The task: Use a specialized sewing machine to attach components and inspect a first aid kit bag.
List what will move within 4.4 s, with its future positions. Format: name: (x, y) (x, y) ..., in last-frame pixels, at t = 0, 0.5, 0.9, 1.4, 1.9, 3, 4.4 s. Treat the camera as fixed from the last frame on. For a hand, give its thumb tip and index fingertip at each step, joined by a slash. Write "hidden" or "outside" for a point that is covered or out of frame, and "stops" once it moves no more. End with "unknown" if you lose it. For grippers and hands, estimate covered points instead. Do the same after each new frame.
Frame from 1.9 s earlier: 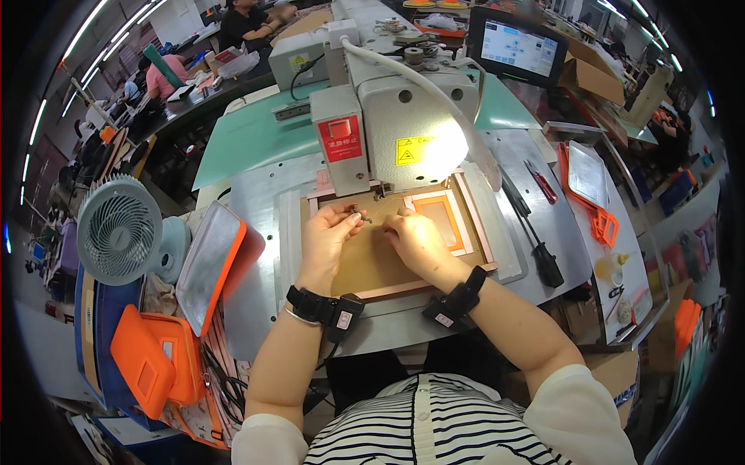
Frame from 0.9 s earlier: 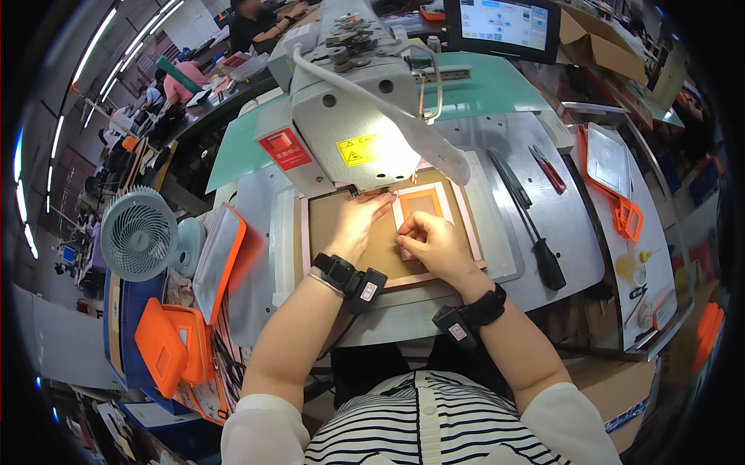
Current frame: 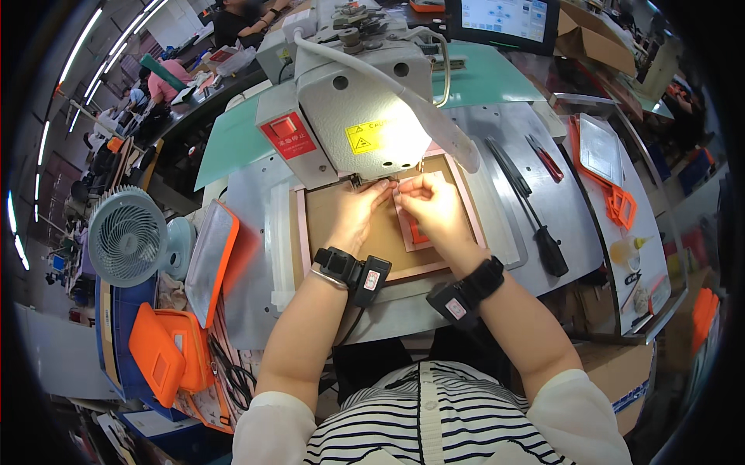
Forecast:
right hand: (397, 199)/(401, 195) (391, 180)/(395, 178) (391, 178)/(396, 178) (393, 179)/(396, 183) (392, 176)/(392, 182) (394, 174)/(388, 184) (394, 176)/(387, 186)

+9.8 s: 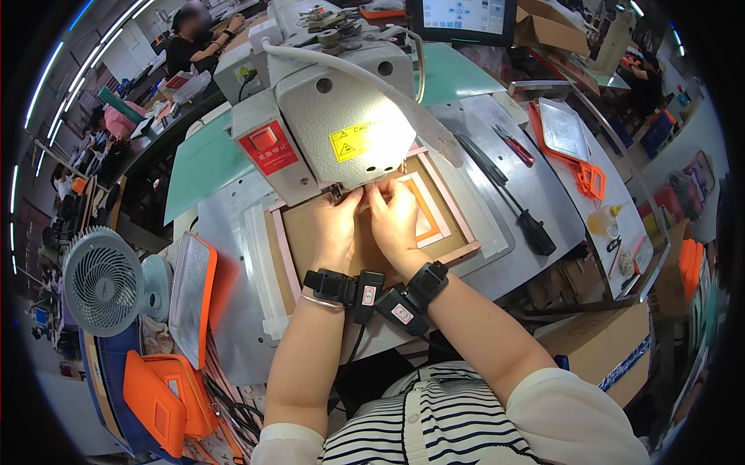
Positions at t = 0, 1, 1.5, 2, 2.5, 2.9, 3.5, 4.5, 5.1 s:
long black-handled screwdriver: (520, 209) (520, 209) (522, 209) (529, 258) (454, 280) (445, 289) (448, 284) (435, 291) (412, 297)
left hand: (357, 186)/(356, 180) (359, 188)/(358, 181) (369, 185)/(364, 176) (375, 180)/(368, 172) (372, 183)/(370, 177) (371, 183)/(369, 177) (369, 183)/(371, 176) (372, 179)/(373, 173) (359, 183)/(361, 176)
right hand: (369, 186)/(374, 194) (372, 187)/(375, 203) (533, 240)/(541, 223) (534, 293)/(537, 274) (466, 326)/(473, 299) (459, 329)/(463, 301) (459, 325)/(462, 298) (449, 323)/(444, 327) (421, 313)/(410, 330)

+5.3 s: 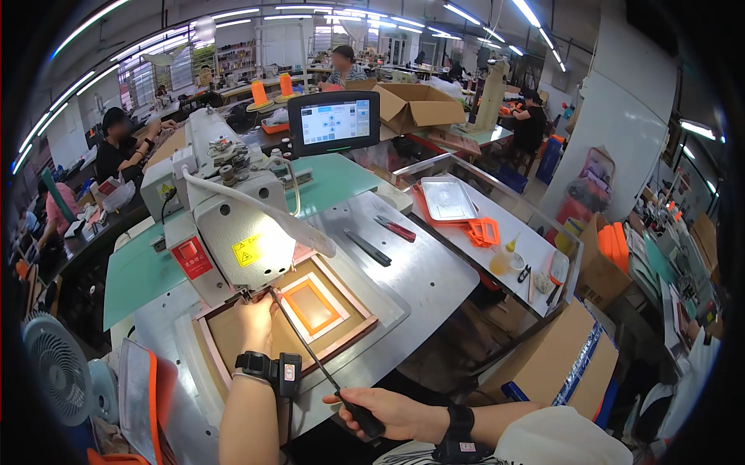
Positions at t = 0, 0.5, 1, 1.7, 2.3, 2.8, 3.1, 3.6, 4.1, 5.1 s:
right hand: (341, 392)/(327, 405) (341, 394)/(337, 407) (350, 391)/(345, 402) (356, 386)/(348, 402) (348, 385)/(339, 397) (355, 384)/(347, 397) (355, 381)/(340, 398) stops

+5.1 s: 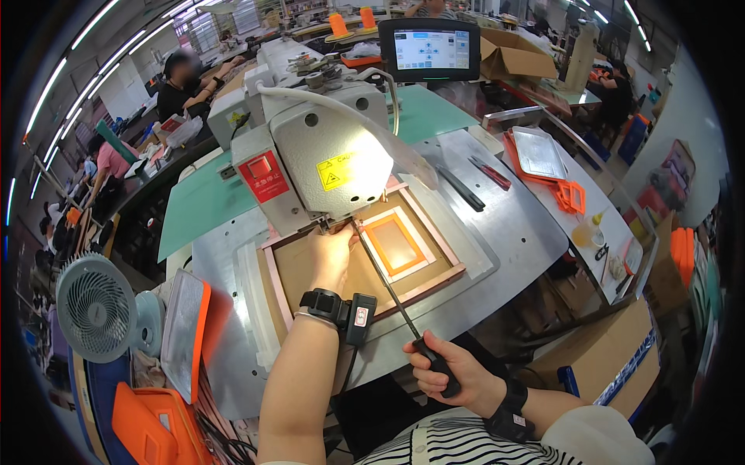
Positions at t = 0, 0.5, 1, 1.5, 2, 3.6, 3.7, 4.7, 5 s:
long black-handled screwdriver: (409, 321) (408, 321) (413, 316) (422, 313) (420, 318) (450, 300) (470, 303) (605, 244) (605, 244)
left hand: (349, 221)/(350, 215) (344, 222)/(347, 216) (365, 237)/(375, 241) (370, 238)/(378, 236) (372, 238)/(380, 235) (363, 239)/(376, 240) (360, 239)/(375, 242) (343, 262)/(335, 256) (337, 256)/(323, 234)
right hand: (428, 334)/(409, 351) (426, 331)/(398, 331) (433, 324)/(408, 331) (445, 355)/(440, 319) (441, 354)/(429, 329) (469, 340)/(461, 315) (483, 339)/(478, 313) (613, 212)/(614, 208) (572, 126)/(555, 120)

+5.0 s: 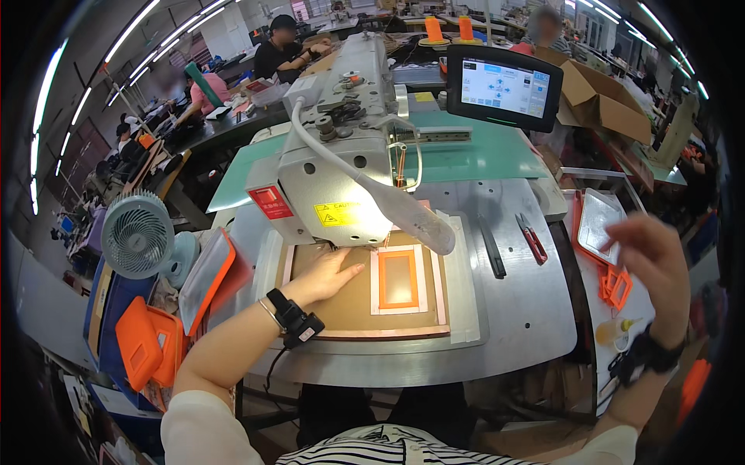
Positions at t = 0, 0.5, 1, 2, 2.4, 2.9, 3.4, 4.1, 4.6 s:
left hand: (359, 267)/(356, 241) (350, 257)/(347, 261) (341, 260)/(342, 263) (363, 256)/(374, 247) (359, 259)/(365, 250) (357, 245)/(358, 240) (272, 229)/(276, 222) (363, 288)/(373, 252) (318, 275)/(320, 254)
right hand: (625, 246)/(612, 227) (419, 110)/(418, 102) (400, 84)/(402, 84) (395, 79)/(405, 82) (379, 89)/(377, 82) (389, 89)/(398, 85) (443, 208)/(447, 201) (407, 292)/(400, 263) (416, 273)/(397, 255)

